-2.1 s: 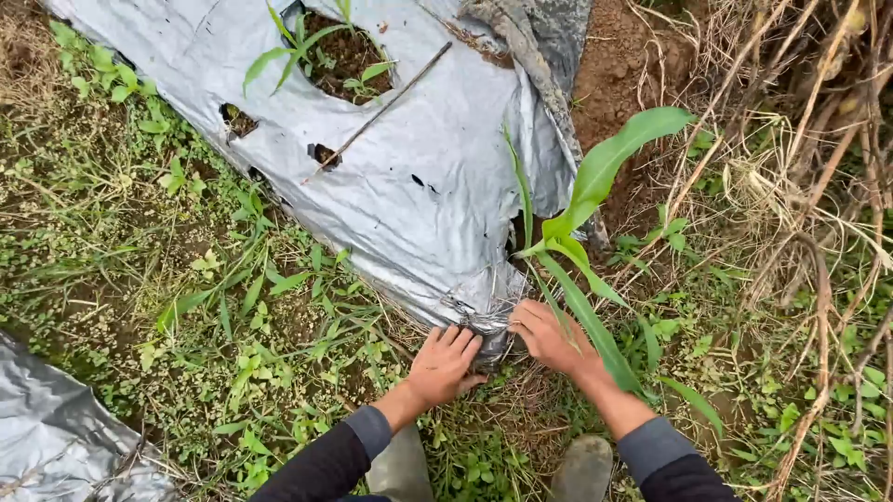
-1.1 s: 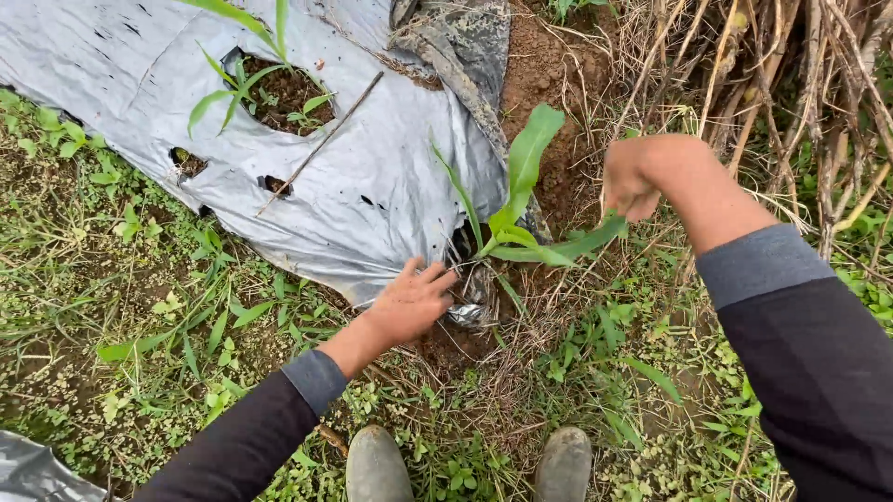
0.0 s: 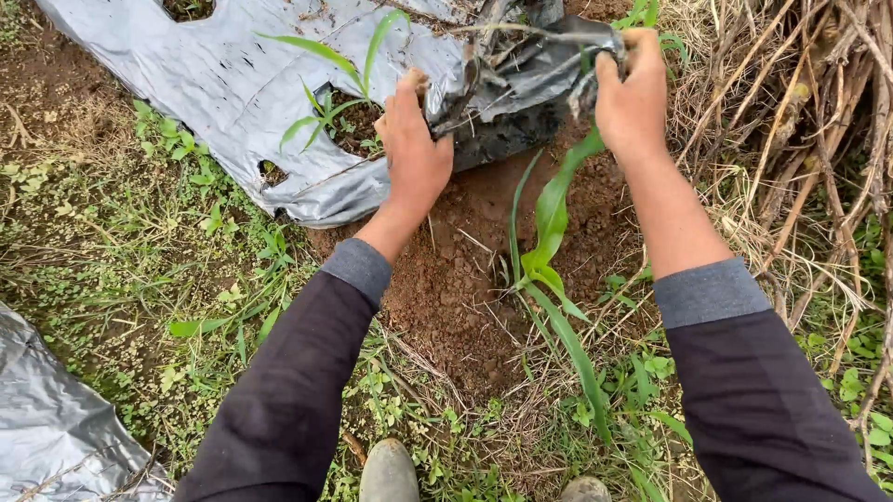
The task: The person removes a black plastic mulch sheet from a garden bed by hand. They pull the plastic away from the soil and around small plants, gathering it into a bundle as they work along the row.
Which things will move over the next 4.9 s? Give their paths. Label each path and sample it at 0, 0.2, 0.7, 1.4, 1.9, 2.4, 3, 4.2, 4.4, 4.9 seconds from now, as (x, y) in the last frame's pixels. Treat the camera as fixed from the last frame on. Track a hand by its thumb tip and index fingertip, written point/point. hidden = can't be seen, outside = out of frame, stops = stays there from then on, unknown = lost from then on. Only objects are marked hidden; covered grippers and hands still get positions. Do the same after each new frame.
silver-black plastic mulch sheet: (377, 105) (379, 88) (351, 59) (333, 31) (376, 75) (374, 39) outside outside outside outside
left hand: (445, 149)/(441, 92) (463, 181)/(427, 127) (467, 208)/(447, 126) (446, 165)/(447, 147) (281, 210)/(263, 229) (211, 109)/(219, 111) outside outside (439, 25)/outside outside
right hand: (595, 72)/(594, 55) (438, 133)/(433, 116) (451, 153)/(448, 151) (488, 105)/(461, 65) (472, 155)/(476, 142) (472, 151)/(467, 140) outside outside outside outside

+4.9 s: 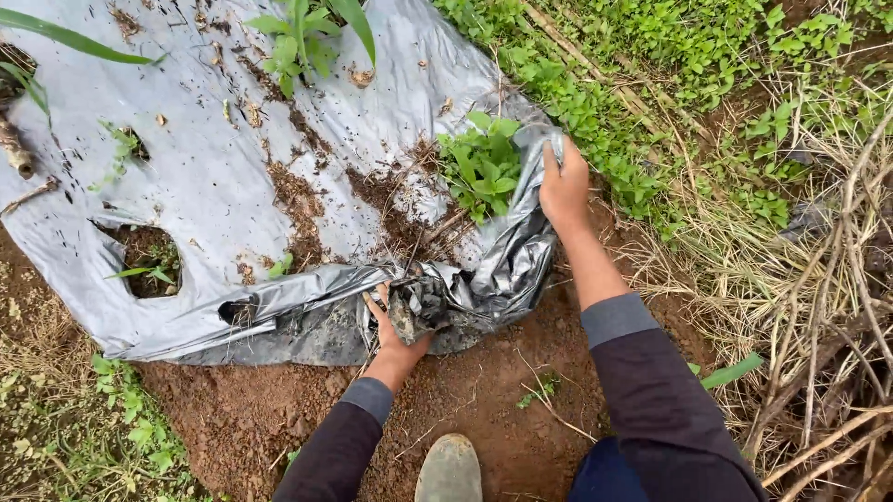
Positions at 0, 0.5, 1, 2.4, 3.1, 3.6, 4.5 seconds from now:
silver-black plastic mulch sheet: (321, 209) (258, 206) (232, 213) (206, 182) (209, 152) (204, 136) (186, 107)
left hand: (427, 346)/(412, 303) (393, 302)/(374, 277) (336, 284)/(330, 248) (350, 273)/(331, 242) (280, 215)/(247, 192) (163, 261)/(152, 254) (45, 242)/(57, 252)
right hand: (548, 148)/(543, 150) (341, 303)/(324, 267) (368, 219)/(365, 204) (311, 157)/(281, 161) (313, 200)/(251, 165) (259, 114)/(234, 116) (300, 133)/(263, 132)

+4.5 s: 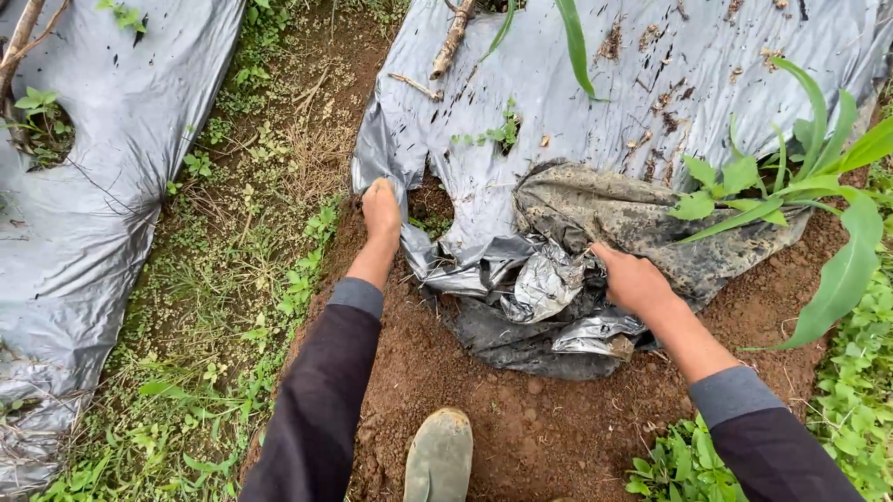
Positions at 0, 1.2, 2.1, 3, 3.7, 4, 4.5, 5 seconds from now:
silver-black plastic mulch sheet: (572, 195) (617, 173) (607, 130) (586, 95) (607, 116) (605, 115) (610, 123) (613, 127)
thick wooden stick: (452, 39) hidden outside outside outside outside outside outside
left hand: (395, 184)/(389, 183) (562, 262)/(563, 203) (482, 63)/(474, 53) outside (522, 161)/(527, 166) (517, 101)/(518, 93) (429, 61)/(441, 40) (566, 46)/(568, 26)
right hand: (612, 291)/(590, 252) (609, 247)/(589, 196) (569, 180)/(559, 161) (560, 162)/(564, 145) (635, 207)/(611, 170) (620, 209)/(611, 164) (625, 198)/(620, 184) (629, 195)/(617, 174)

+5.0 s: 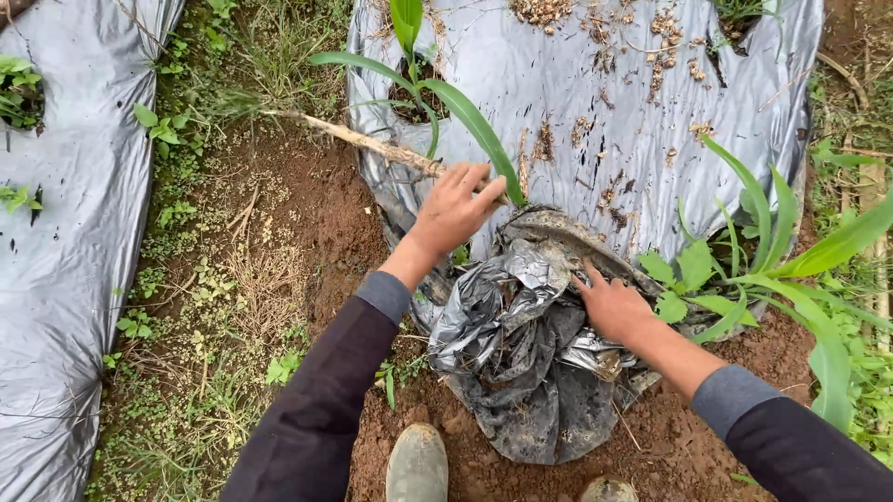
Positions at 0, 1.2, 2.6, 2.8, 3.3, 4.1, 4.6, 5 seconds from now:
silver-black plastic mulch sheet: (565, 237) (550, 244) (587, 189) (587, 192) (571, 185) (556, 182) (600, 192) (530, 187)
thick wooden stick: (377, 146) (249, 282) stops
left hand: (501, 199)/(500, 184) (489, 268)/(474, 266) (554, 310)/(591, 236) (534, 275)/(576, 219) (532, 267)/(552, 246) (536, 262)/(560, 242) (534, 267)/(546, 260) (528, 272)/(543, 255)
right hand: (596, 310)/(579, 284) (583, 361)/(598, 263) (635, 260)/(636, 234) (627, 319)/(640, 248) (701, 341)/(699, 330) (749, 312)/(748, 316) outside (596, 203)/(606, 169)

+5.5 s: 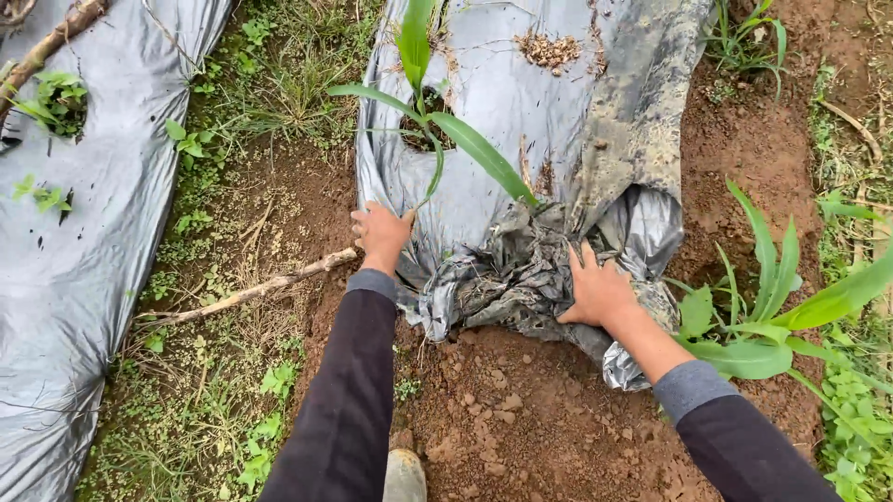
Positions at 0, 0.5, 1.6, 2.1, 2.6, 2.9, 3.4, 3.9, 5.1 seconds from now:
silver-black plastic mulch sheet: (523, 209) (531, 204) (567, 143) (571, 120) (571, 149) (563, 139) (578, 72) (582, 45) outside
left hand: (410, 209)/(376, 199) (381, 150)/(370, 139) (576, 248)/(575, 183) (513, 121)/(517, 130) (440, 65)/(436, 40) (459, 63)/(454, 27) (586, 179)/(565, 132) (553, 121)/(520, 130) (573, 7)/(542, 15)
right hand: (558, 320)/(569, 248) (557, 318)/(571, 253) (616, 247)/(622, 212) (589, 263)/(599, 203) (577, 270)/(591, 219) (578, 269)/(593, 201) (619, 164)/(607, 136) (604, 148)/(621, 74) (604, 42)/outside

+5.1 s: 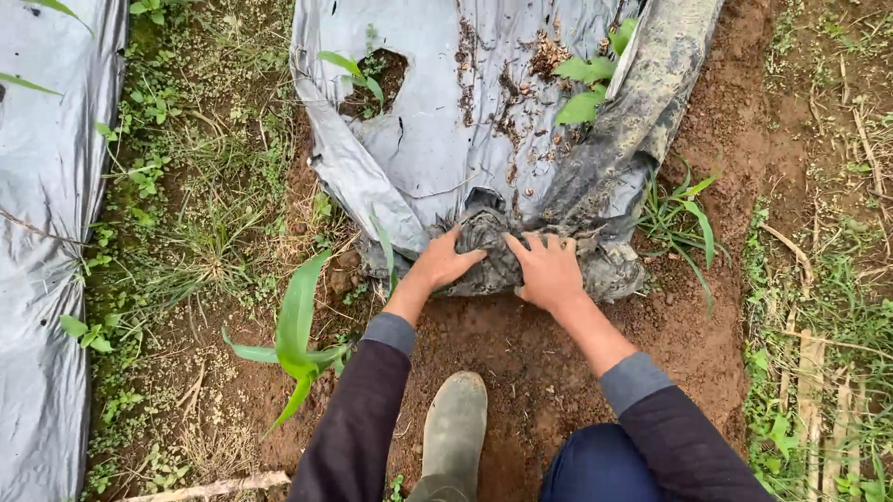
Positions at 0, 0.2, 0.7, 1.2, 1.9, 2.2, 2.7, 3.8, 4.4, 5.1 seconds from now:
silver-black plastic mulch sheet: (481, 160) (491, 156) (499, 133) (492, 79) (499, 46) (507, 32) (506, 42) (505, 43) (463, 6) (471, 40)
left hand: (485, 245)/(458, 224) (411, 198)/(364, 192) (427, 151)/(420, 142) (525, 168)/(499, 117) (472, 122)/(474, 103) (520, 181)/(536, 107) (497, 191)/(526, 135) (490, 190)/(521, 135) (492, 188)/(487, 141) (376, 77)/(359, 77)
right hand: (519, 290)/(509, 230) (523, 268)/(514, 223) (528, 204)/(531, 163) (522, 174)/(525, 144) (583, 184)/(565, 116) (585, 137)/(577, 106) (674, 111)/(698, 119) (669, 94)/(678, 121) (528, 13)/(534, 9) (531, 159)/(548, 91)

